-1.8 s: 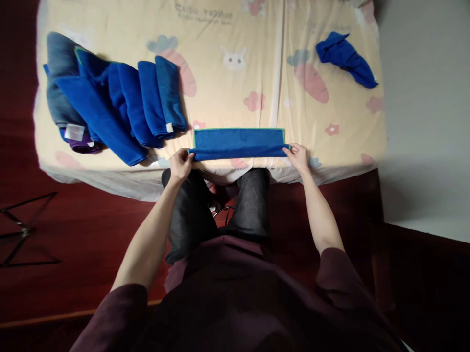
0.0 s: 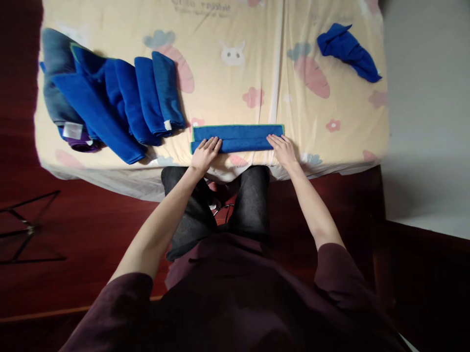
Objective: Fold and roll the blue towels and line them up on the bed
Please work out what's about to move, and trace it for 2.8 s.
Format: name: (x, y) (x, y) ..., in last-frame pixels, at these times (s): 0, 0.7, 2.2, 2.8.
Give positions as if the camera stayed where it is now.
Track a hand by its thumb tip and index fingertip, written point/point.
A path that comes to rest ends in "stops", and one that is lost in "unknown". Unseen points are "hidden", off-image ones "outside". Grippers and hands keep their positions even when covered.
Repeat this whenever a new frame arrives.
left hand: (214, 152)/(223, 141) (198, 157)/(198, 152) (192, 148)/(187, 142) (221, 139)/(220, 145)
right hand: (275, 148)/(263, 136) (279, 148)/(281, 145) (273, 134)/(274, 129) (257, 145)/(257, 140)

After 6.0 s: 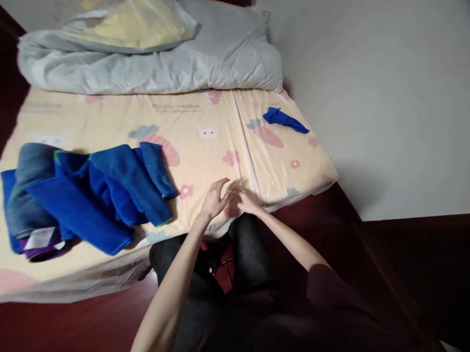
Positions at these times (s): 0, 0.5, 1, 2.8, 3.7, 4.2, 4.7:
royal blue towel with white tag: (285, 120) (285, 120) (285, 120) (236, 332) (213, 287) (252, 254) (268, 266)
left hand: (231, 192)/(232, 180) (253, 187)/(252, 184) (253, 188)/(253, 183) outside unknown
right hand: (231, 202)/(227, 194) (275, 153)/(277, 147) (279, 119)/(279, 117) (243, 323)/(237, 324) (325, 251)/(312, 248) (362, 210)/(367, 215) (378, 243)/(391, 236)

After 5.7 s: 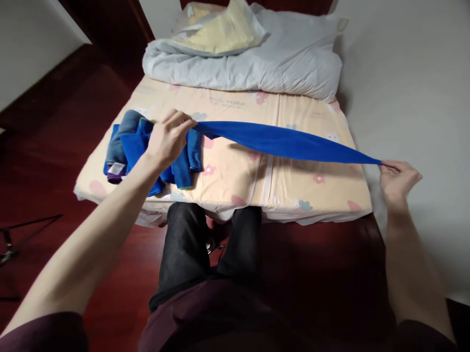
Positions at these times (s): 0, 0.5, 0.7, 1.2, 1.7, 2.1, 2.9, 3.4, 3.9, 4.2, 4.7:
royal blue towel with white tag: (283, 143) (266, 172) (264, 177) (261, 177) (261, 177) (261, 177) (261, 177) (261, 177) (274, 179) (274, 177) (259, 179)
left hand: (188, 124)/(197, 125) (198, 192)/(206, 192) (195, 198)/(204, 197) (219, 184)/(224, 179) (232, 188)/(237, 177) (233, 188)/(237, 177) (280, 181)/(284, 175) (213, 174)/(216, 168) (210, 149)/(209, 146) (213, 144)/(210, 146) (233, 162)/(232, 154)
right hand: (378, 166)/(380, 162) (330, 202)/(327, 201) (332, 207)/(328, 206) (305, 191)/(301, 183) (254, 181)/(252, 174) (309, 187)/(307, 180) (319, 191)/(318, 183) stops

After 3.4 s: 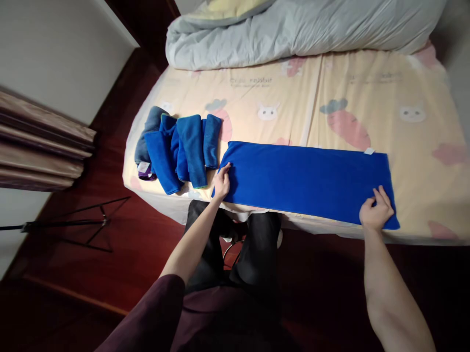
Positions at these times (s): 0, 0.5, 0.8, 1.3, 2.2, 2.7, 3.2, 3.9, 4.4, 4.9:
royal blue towel with white tag: (303, 181) (303, 182) (303, 180) (284, 180) stops
left hand: (228, 173)/(233, 166) (228, 143)/(227, 139) (232, 137)/(229, 139) (252, 158)/(251, 148) (240, 151)/(237, 139) (241, 151)/(239, 136) (241, 151)/(237, 139) (236, 187)/(236, 173) (231, 241)/(238, 233) (243, 250)/(245, 252)
right hand: (373, 200)/(374, 188) (372, 200)/(373, 188) (373, 200)/(373, 188) (373, 199)/(373, 188) (261, 168)/(257, 156) (343, 164)/(342, 155) (366, 159)/(366, 151) (354, 192)/(361, 179) (326, 224)/(327, 217) (290, 218)/(290, 215)

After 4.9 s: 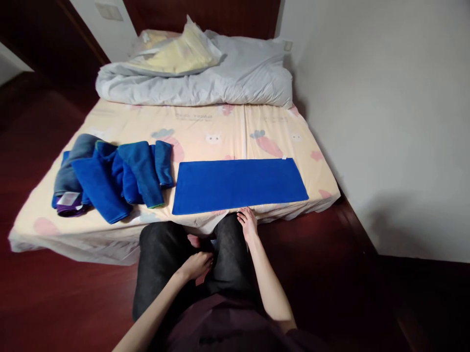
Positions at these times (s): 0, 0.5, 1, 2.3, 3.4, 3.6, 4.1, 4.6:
royal blue towel with white tag: (239, 185) (239, 185) (241, 183) (252, 173) (161, 214) (182, 210) (203, 137) (211, 180)
left hand: (212, 254)/(214, 257) (235, 190)/(239, 186) (241, 164)/(242, 161) (242, 116)/(238, 118) outside/(45, 167) (68, 173)/(88, 166) (150, 114)/(148, 110) (185, 207)/(185, 205)
right hand: (245, 208)/(246, 207) (248, 206)/(247, 206) (248, 208)/(247, 206) (291, 196)/(287, 197) (287, 182)/(295, 169) (274, 172)/(281, 163) (252, 123)/(259, 120) (241, 202)/(246, 202)

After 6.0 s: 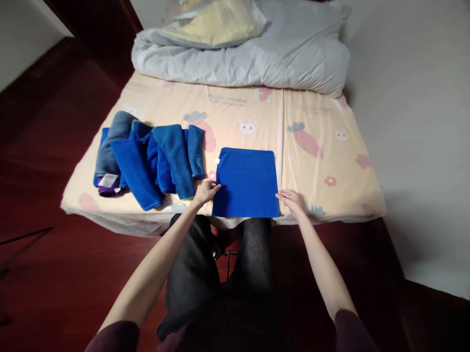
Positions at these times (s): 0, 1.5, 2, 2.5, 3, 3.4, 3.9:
royal blue towel with white tag: (247, 183) (246, 183) (244, 173) stops
left hand: (222, 185)/(219, 184) (225, 151)/(223, 149) (227, 139)/(227, 138) (243, 156)/(239, 146) (238, 185)/(236, 173) (213, 216)/(215, 200) (211, 214)/(213, 203)
right hand: (275, 194)/(279, 193) (269, 154)/(272, 152) (268, 144)/(269, 142) (253, 156)/(258, 146) (251, 183)/(253, 172) (265, 208)/(265, 195) (276, 213)/(275, 202)

